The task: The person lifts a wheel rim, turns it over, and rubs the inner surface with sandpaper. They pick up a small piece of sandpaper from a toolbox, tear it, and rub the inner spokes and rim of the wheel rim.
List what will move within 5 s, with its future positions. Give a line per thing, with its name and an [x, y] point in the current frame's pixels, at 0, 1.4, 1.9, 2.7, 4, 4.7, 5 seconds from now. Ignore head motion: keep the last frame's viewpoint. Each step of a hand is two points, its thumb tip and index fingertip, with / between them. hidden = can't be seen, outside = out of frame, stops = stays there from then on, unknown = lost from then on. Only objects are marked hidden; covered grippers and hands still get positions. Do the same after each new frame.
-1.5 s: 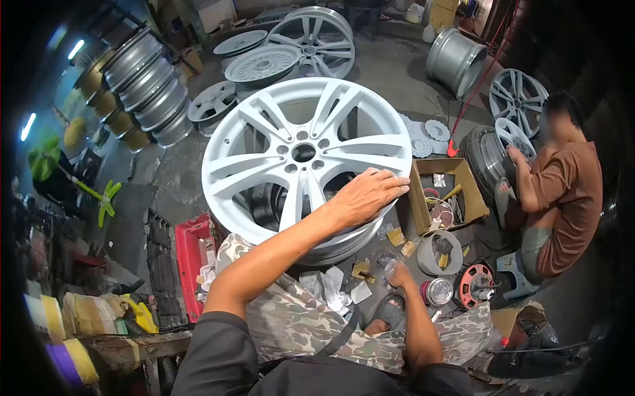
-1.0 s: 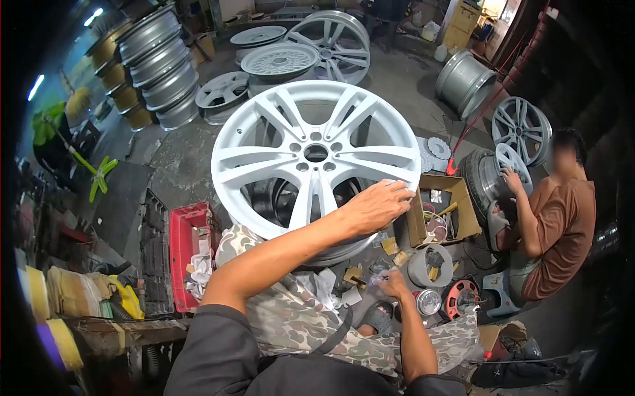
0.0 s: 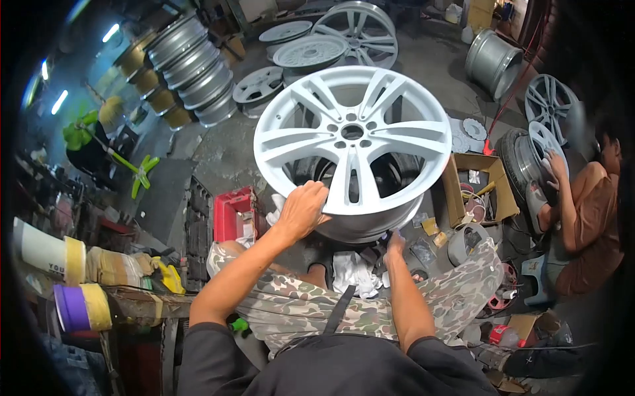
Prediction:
large silver wheel rim with white spokes: [352, 148] [367, 209] [390, 162] [355, 121] [340, 137] [340, 136] [335, 137]
purple sandpaper piece: [389, 236] [435, 265] [481, 229] [422, 211] [369, 231] [390, 203] [364, 175]
left hand: [326, 217]/[324, 198] [397, 249]/[383, 231] [307, 77]/[287, 89] [298, 48]/[279, 68] [244, 114]/[247, 128] [256, 78]/[250, 94] [249, 83]/[244, 97]
right hand: [395, 228]/[388, 230] [441, 254]/[429, 248] [486, 223]/[472, 211] [417, 209]/[419, 205] [368, 230]/[366, 226] [390, 199]/[391, 196] [365, 180]/[364, 173]

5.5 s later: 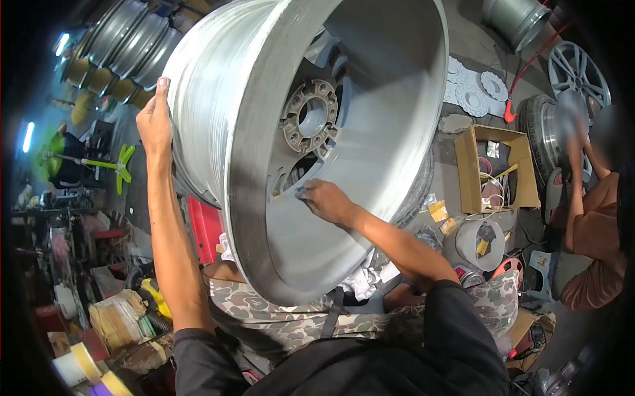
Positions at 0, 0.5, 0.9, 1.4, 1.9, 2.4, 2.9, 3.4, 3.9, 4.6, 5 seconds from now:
large silver wheel rim with white spokes: [308, 134] [308, 133] [308, 134] [309, 132] [309, 128] [307, 129] [308, 131] [305, 118] [308, 112] stops
purple sandpaper piece: [301, 192] [316, 180] [298, 191] [302, 187] [305, 183] [299, 194] [442, 220] [375, 256] [379, 252] hidden hidden
worn grey sandpaper piece: hidden hidden hidden hidden hidden hidden hidden hidden hidden [230, 203] [217, 208]
left hand: [165, 80]/[169, 92] [164, 79]/[168, 89] [165, 81]/[168, 89] [163, 81]/[167, 89] [164, 79]/[166, 90] [163, 81]/[166, 91] [164, 80]/[166, 88] [160, 131]/[177, 141] [163, 198]/[177, 203] [237, 212]/[237, 209] [218, 212]/[219, 209]
right hand: [310, 199]/[306, 196] [318, 186]/[315, 185] [303, 200]/[301, 198] [305, 195]/[305, 195] [310, 192]/[308, 190] [307, 196]/[303, 196] [448, 218]/[448, 214] [373, 256]/[375, 251] [372, 254]/[376, 253] [382, 263]/[388, 262] [369, 260]/[374, 257]

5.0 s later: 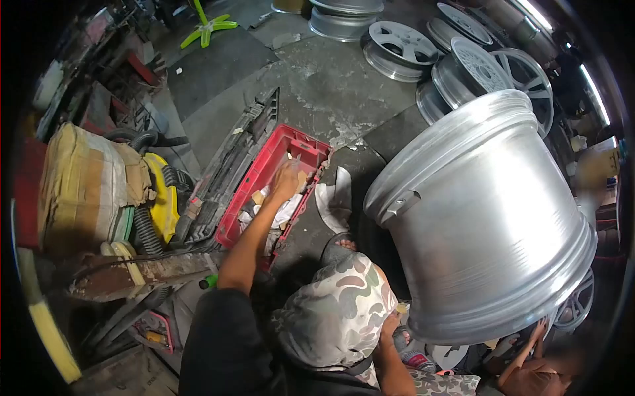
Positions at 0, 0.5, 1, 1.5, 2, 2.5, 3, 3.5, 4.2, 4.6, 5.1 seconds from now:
worn grey sandpaper piece: [296, 165] [323, 183] [527, 376] [530, 364] [523, 358] [523, 353] [524, 350] [524, 360] [521, 358] [516, 365] [516, 358]
left hand: [295, 171]/[294, 167] [317, 193]/[312, 171] [520, 386]/[533, 371] [522, 375]/[542, 368] [520, 367]/[539, 362] [523, 356]/[539, 355] [521, 358]/[537, 352] [516, 364]/[533, 359] [514, 364]/[514, 355] [514, 369]/[507, 366] [511, 365]/[508, 359]
right hand: [378, 312]/[381, 311] [359, 302]/[361, 297] [459, 387]/[457, 378] [524, 361]/[525, 353] [517, 360]/[520, 352] [515, 358]/[518, 357] [511, 356]/[511, 355] [520, 363]/[520, 361] [528, 362]/[528, 358] [526, 363]/[527, 355] [520, 359]/[520, 356]

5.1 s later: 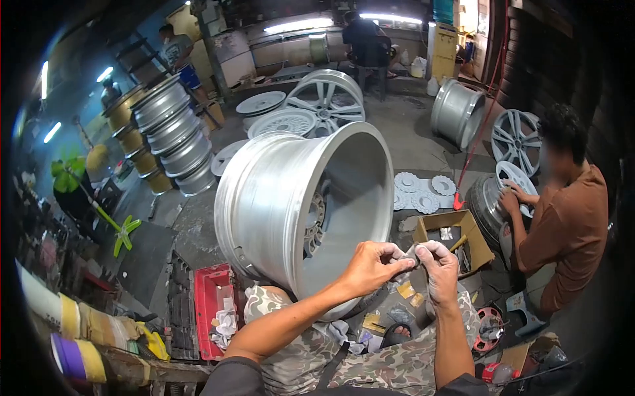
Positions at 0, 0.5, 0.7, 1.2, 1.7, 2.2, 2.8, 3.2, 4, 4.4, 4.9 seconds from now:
large silver wheel rim with white spokes: [305, 211] [305, 211] [305, 211] [305, 211] [305, 211] [305, 211] [306, 212] [309, 223] [305, 228] [309, 224] [310, 220]
worn grey sandpaper piece: [412, 254] [407, 253] [408, 248] [406, 242] [408, 247] [413, 252] [385, 240] [329, 265] [314, 258] hidden hidden
left hand: [410, 263]/[405, 263] [408, 259]/[400, 260] [403, 245]/[402, 243] [403, 243]/[401, 243] [401, 244]/[401, 249] [403, 250]/[402, 255] [320, 182]/[311, 160] [223, 180]/[224, 195] [221, 179]/[220, 189] stops
right hand: [418, 250]/[415, 248] [414, 252]/[414, 253] [399, 258]/[401, 258] [407, 257]/[409, 263] [405, 257]/[406, 261] [410, 257]/[413, 251] [391, 242]/[387, 236] [332, 272]/[327, 266] [310, 273]/[307, 271] [302, 274]/[300, 273] [307, 274]/[303, 269]

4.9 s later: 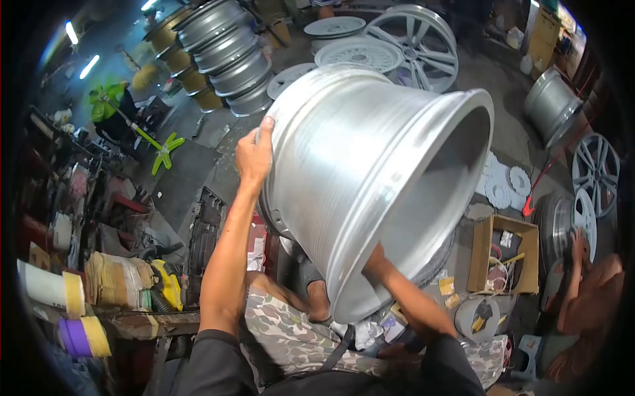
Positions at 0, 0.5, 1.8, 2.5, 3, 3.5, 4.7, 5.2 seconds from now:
large silver wheel rim with white spokes: [375, 183] [377, 174] [371, 178] [375, 168] stops
worn grey sandpaper piece: hidden hidden [354, 239] [395, 262] [412, 270] [435, 277] [453, 307] [467, 294]
left hand: [268, 118]/[266, 127] [269, 121]/[270, 137] [268, 121]/[267, 126] [251, 104]/[251, 104] [449, 343]/[461, 338] [441, 365]/[434, 352] [441, 316]/[442, 306] [455, 311]/[453, 310]
right hand: [353, 244]/[351, 236] [350, 248]/[346, 230] [348, 244]/[349, 241] [400, 266]/[397, 260] [417, 272]/[413, 268] [444, 278]/[442, 276] [465, 296]/[465, 279] [477, 297]/[471, 295]

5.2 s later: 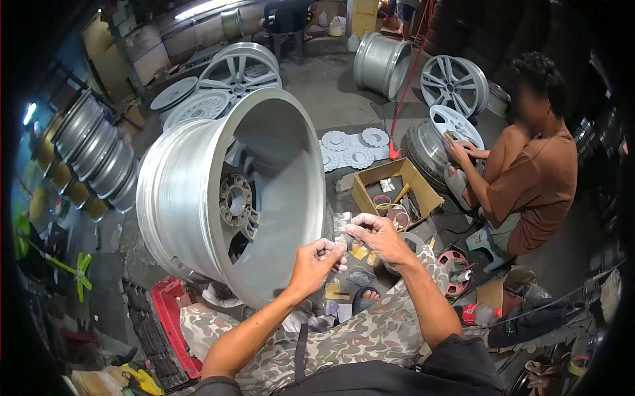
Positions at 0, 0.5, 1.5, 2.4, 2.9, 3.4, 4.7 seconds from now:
worn grey sandpaper piece: [342, 231] [348, 244] [350, 220] [361, 214] [362, 249] [367, 255] [261, 257]
left hand: [343, 249]/[344, 251] [337, 237]/[337, 236] [331, 222]/[328, 207] [345, 238]/[346, 239] [351, 239]/[347, 241] [350, 250]/[349, 255] [140, 198]/[134, 202]
right hand: [350, 227]/[348, 230] [354, 238]/[361, 233] [354, 228]/[351, 214] [376, 219]/[375, 210] [358, 250]/[356, 240] [362, 263]/[348, 264] [263, 261]/[262, 259]

